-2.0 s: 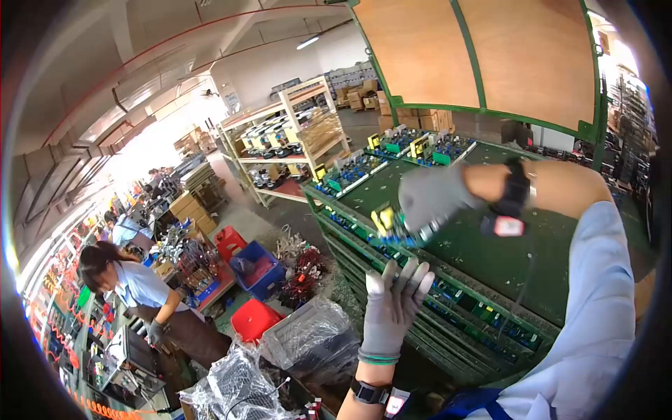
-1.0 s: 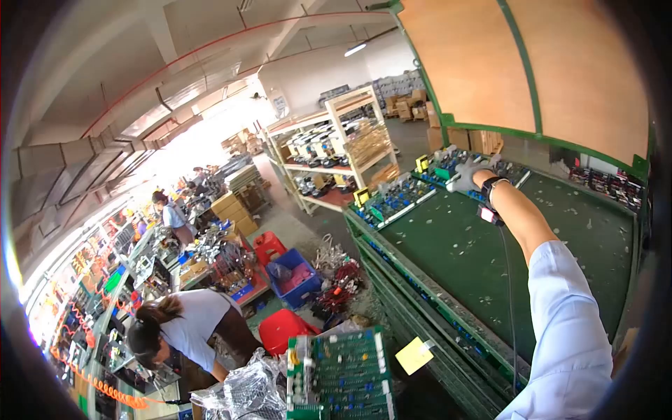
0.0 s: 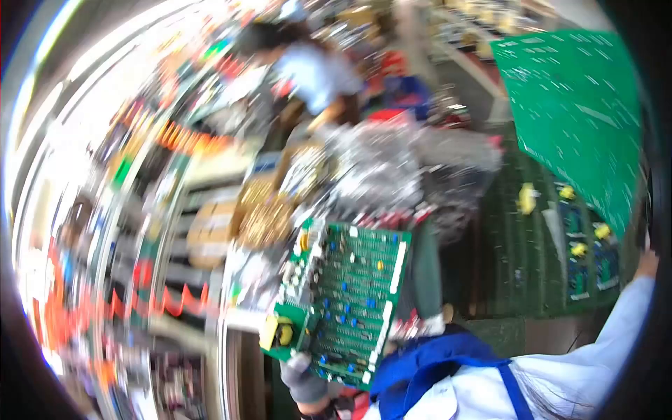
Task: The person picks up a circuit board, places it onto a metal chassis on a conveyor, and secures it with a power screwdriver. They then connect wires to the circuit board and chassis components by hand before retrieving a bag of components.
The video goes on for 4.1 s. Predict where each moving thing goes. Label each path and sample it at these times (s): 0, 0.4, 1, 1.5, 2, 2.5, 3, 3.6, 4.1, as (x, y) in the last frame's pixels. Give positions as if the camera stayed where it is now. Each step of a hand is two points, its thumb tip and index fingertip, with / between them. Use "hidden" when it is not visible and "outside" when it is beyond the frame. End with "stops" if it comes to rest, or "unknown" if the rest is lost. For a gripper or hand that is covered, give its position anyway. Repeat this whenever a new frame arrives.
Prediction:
green circuit board with yellow transformer: (341, 302) outside outside outside outside outside hidden hidden hidden
green circuit board with yellow transformer: (575, 115) (432, 281) outside outside hidden hidden hidden hidden hidden
left hand: (300, 359)/(291, 322) outside outside outside outside unknown
right hand: (461, 49)/outside (484, 245)/(487, 238) (281, 419)/(266, 412) outside unknown

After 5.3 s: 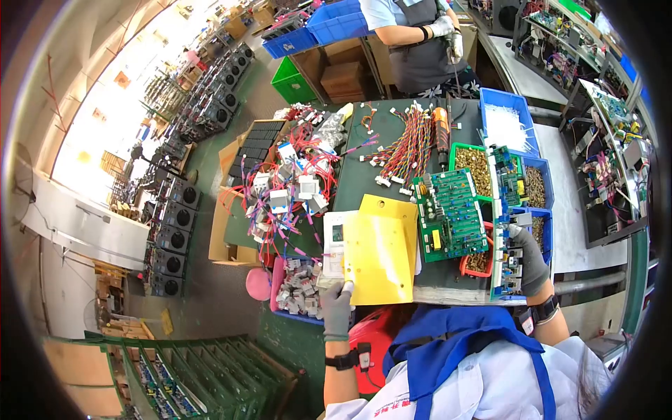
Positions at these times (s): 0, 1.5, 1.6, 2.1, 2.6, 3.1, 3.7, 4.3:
green circuit board with yellow transformer: (508, 218) (581, 285) (582, 288) (583, 305) (582, 320) (573, 344) (571, 400) (569, 405)
green circuit board with yellow transformer: (449, 213) (452, 213) (451, 219) (353, 270) (381, 259) (437, 283) stops
yellow insulating sheet: (378, 259) (564, 284) (567, 283) (567, 301) (566, 318) (558, 300) (573, 361) (593, 377)
left hand: (353, 286)/(352, 288) (442, 231)/(421, 222) (432, 232)/(411, 219) (334, 251)/(356, 244) (388, 245)/(407, 246) (588, 299)/(588, 301) (586, 361)/(583, 366) unknown
right hand: (514, 227)/(499, 228) (573, 287)/(562, 265) (576, 286)/(563, 261) unknown

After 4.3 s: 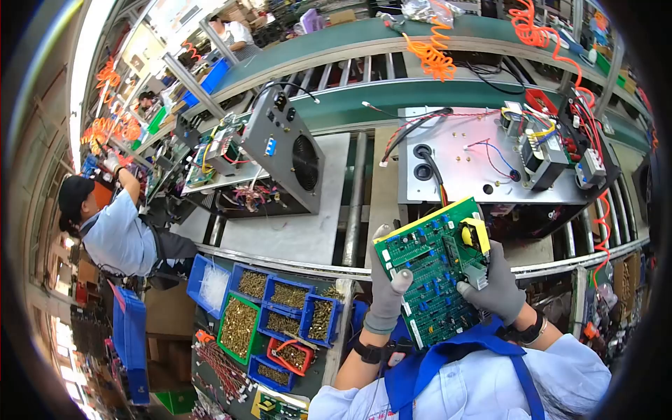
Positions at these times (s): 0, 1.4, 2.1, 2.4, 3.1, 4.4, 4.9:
green circuit board with yellow transformer: (439, 273) (446, 272) (462, 242) (473, 228) (471, 229) (363, 220) (347, 180)
thin blue and red wires: (491, 154) (491, 154) (491, 154) (491, 154) (491, 154) (488, 137) (538, 144)
left hand: (407, 266)/(390, 229) (412, 244)/(429, 231) (431, 274)/(422, 245) (446, 263)/(433, 232) (448, 273)/(433, 246) (345, 260)/(333, 240) (323, 214)/(316, 195)
right hand: (461, 287)/(480, 243) (491, 258)/(470, 254) (492, 245)/(483, 234) (500, 237)/(487, 229) (500, 236)/(487, 234) (518, 157)/(512, 148) (614, 98)/(616, 104)

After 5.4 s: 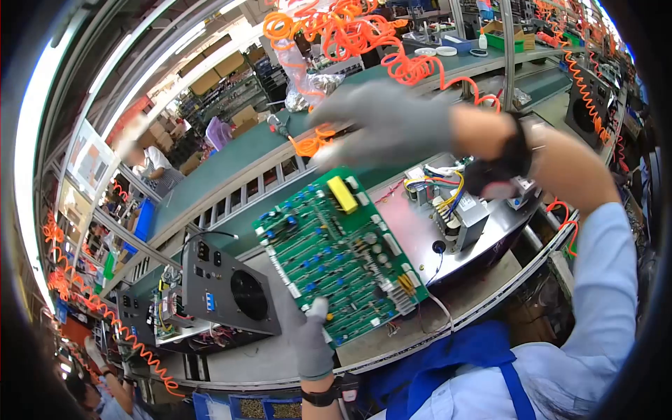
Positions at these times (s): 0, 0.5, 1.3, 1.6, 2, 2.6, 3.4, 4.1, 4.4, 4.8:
green circuit board with yellow transformer: (338, 255) (344, 261) (379, 247) (381, 227) (383, 218) (399, 256) (379, 244) (379, 242) (380, 242) (378, 250)
multicolored wire harness with black sleeve: hidden hidden hidden hidden (353, 273) (277, 298) hidden hidden hidden (329, 296)
left hand: (323, 301)/(306, 278) (327, 294)/(313, 271) (368, 262)/(358, 250) (397, 281)/(385, 275) (414, 277)/(403, 265) (374, 261)/(366, 255) (353, 266)/(349, 251) (361, 255)/(356, 246) (360, 257)/(353, 250) (332, 293)/(321, 285)
right hand: (327, 165)/(322, 123) (314, 231)/(319, 200) (342, 214)/(318, 213) (356, 306)/(351, 308) (376, 319)/(372, 319) (290, 306)/(292, 297) (384, 179)/(375, 185) (385, 190)/(382, 186) (389, 188)/(386, 181) (395, 183)/(390, 179)

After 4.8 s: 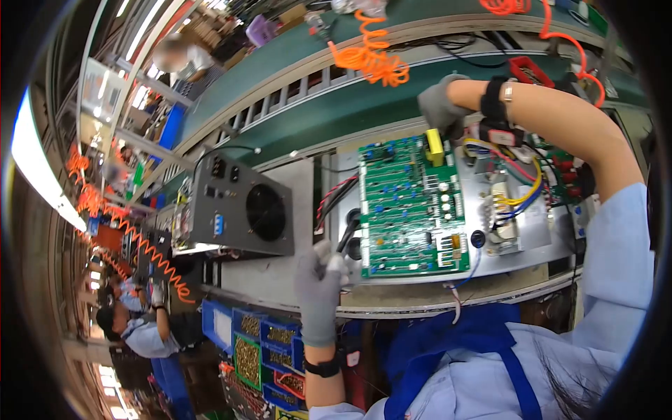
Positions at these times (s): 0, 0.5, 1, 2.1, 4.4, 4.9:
left hand: (338, 258)/(330, 242) (365, 280)/(359, 268) (365, 283)/(362, 269) (367, 278)/(369, 273) (510, 346)/(509, 346) (496, 355)/(504, 347)
right hand: (454, 132)/(449, 124) (442, 137)/(443, 139) (442, 132)/(443, 134) (445, 136)/(452, 131) (584, 386)/(585, 381) unknown

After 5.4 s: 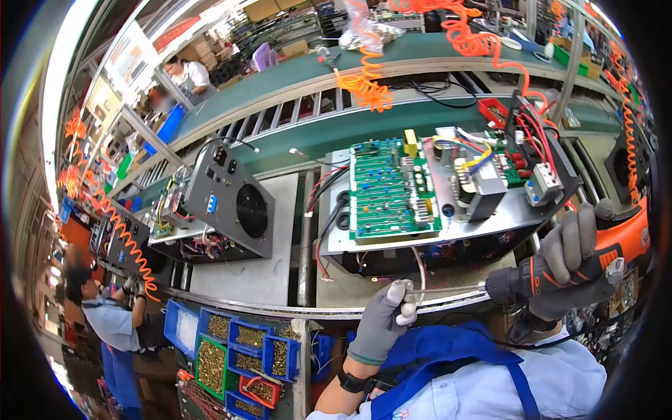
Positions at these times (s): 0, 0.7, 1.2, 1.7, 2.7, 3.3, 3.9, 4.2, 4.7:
orange power screwdriver: (578, 257) (490, 236) (472, 227) (423, 169) (301, 119) (309, 114) (304, 112) (299, 115) (304, 107)
left hand: (395, 285)/(410, 287) (341, 256)/(359, 260) (336, 257)/(353, 258) (345, 250)/(342, 245) (355, 247)/(350, 247) (361, 242)/(351, 248) (362, 238)/(352, 246) (361, 237)/(351, 243) (362, 239)/(351, 237)
right hand: (614, 269)/(603, 195) (547, 260)/(524, 149) (530, 242)/(501, 141) (474, 159)/(415, 85) (278, 119)/(280, 105) (284, 111)/(283, 101) (276, 108)/(277, 100) (270, 110)/(274, 100) (284, 96)/(286, 105)

